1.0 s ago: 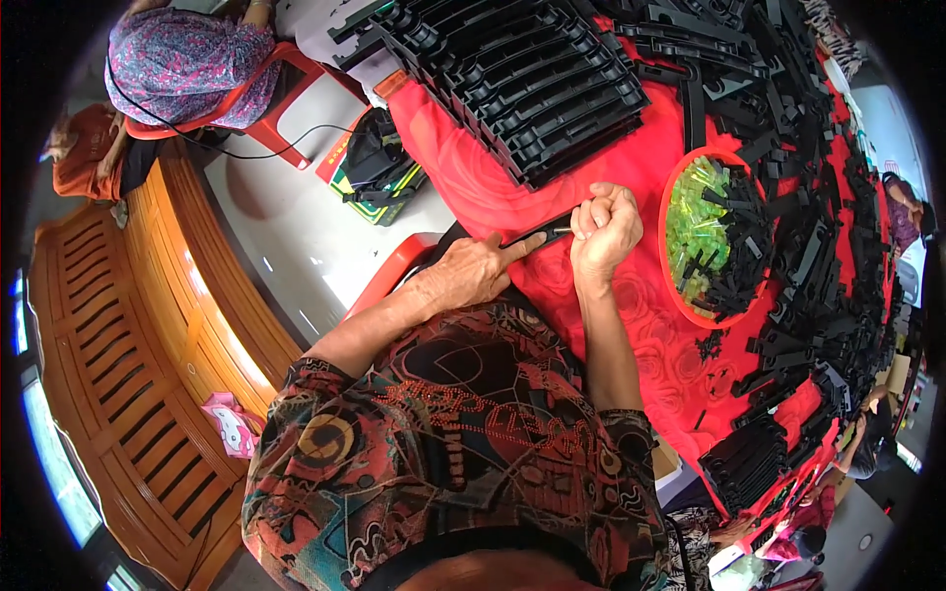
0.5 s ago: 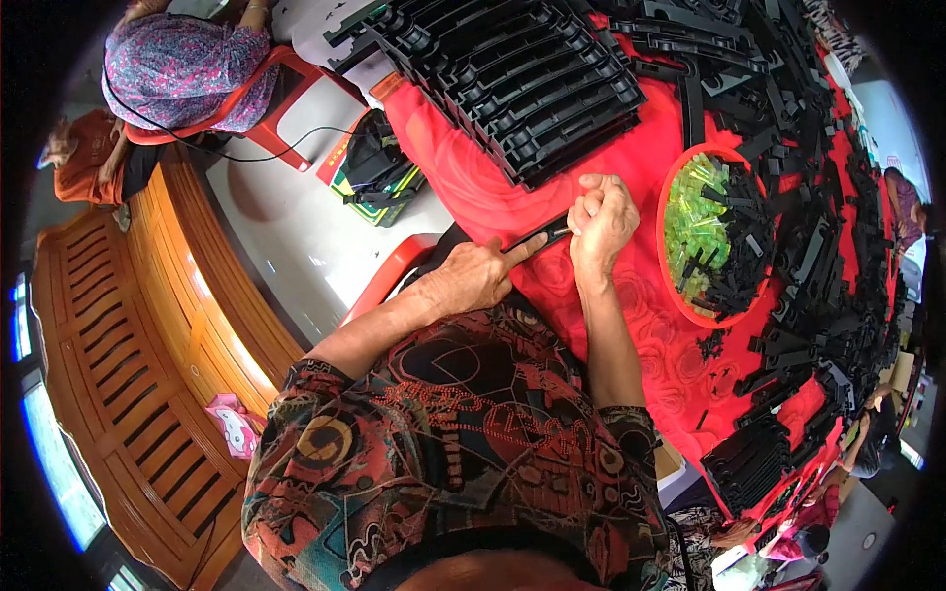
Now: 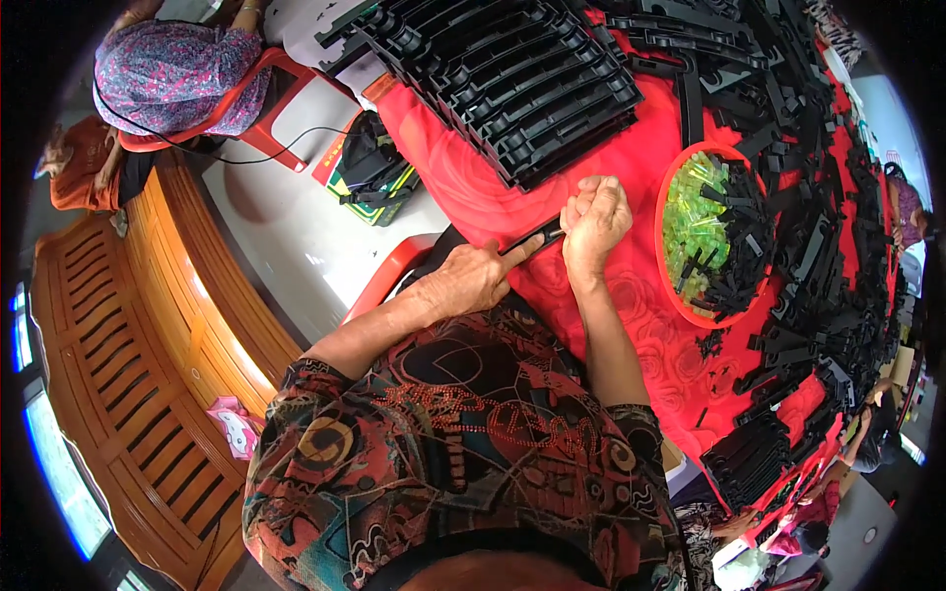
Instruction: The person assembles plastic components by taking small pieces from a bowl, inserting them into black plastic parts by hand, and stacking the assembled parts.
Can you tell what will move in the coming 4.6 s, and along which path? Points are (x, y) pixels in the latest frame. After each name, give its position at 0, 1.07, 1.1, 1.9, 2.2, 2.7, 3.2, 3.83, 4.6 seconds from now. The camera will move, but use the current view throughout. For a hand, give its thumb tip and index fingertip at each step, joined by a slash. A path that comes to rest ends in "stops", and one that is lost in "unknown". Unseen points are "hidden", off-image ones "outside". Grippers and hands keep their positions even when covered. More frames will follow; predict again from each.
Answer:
long black plastic part: (547, 232) (549, 232) (548, 232) (548, 230) (545, 226) (554, 227) (553, 229) (563, 234) (482, 23)
left hand: (504, 280)/(536, 235) (512, 278)/(540, 234) (512, 277)/(540, 233) (512, 276)/(541, 233) (512, 273)/(541, 228) (516, 274)/(544, 230) (520, 269)/(547, 228) (516, 274)/(537, 243) (469, 62)/(470, 43)
right hand: (617, 178)/(586, 187) (615, 175)/(588, 187) (615, 175)/(588, 187) (609, 170)/(585, 186) (596, 164)/(574, 180) (621, 177)/(595, 186) (608, 179)/(585, 188) (623, 260)/(616, 255) (563, 241)/(571, 252)

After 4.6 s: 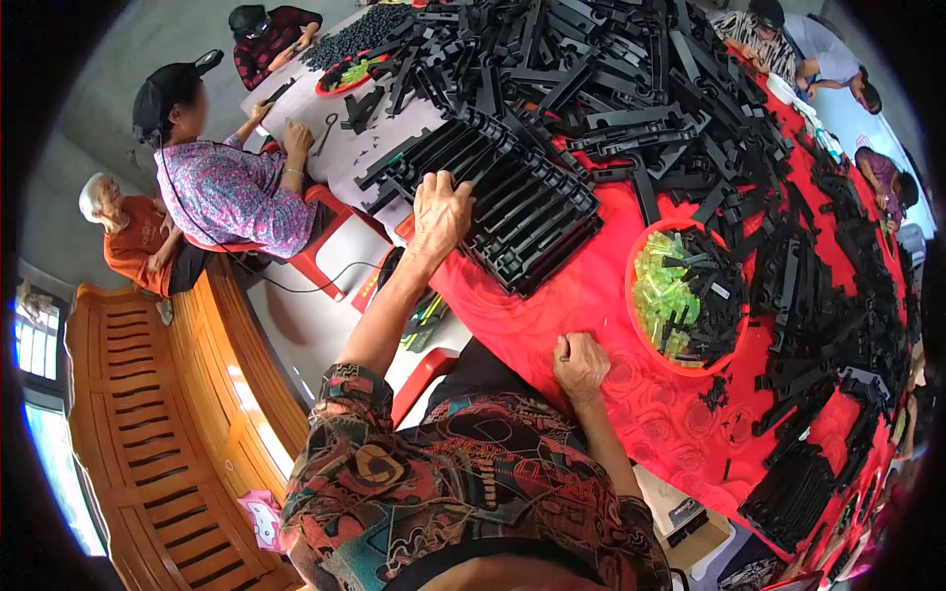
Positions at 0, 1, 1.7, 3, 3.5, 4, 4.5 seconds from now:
long black plastic part: hidden hidden (816, 385) (795, 386) (586, 296) (593, 301) (584, 294)
small metal hand tool: hidden (565, 352) (633, 396) (719, 434) (592, 383) (611, 389) (653, 378)
left hand: (471, 202)/(470, 186) (473, 188)/(466, 180) (581, 344)/(583, 341) (584, 351)/(584, 347) (568, 341)/(565, 329) (553, 325)/(550, 315) (552, 329)/(546, 305)
right hand: (563, 336)/(571, 344) (563, 338)/(571, 345) (634, 363)/(640, 366) (765, 414)/(757, 414) (570, 368)/(574, 361) (594, 373)/(600, 370) (639, 362)/(641, 358)

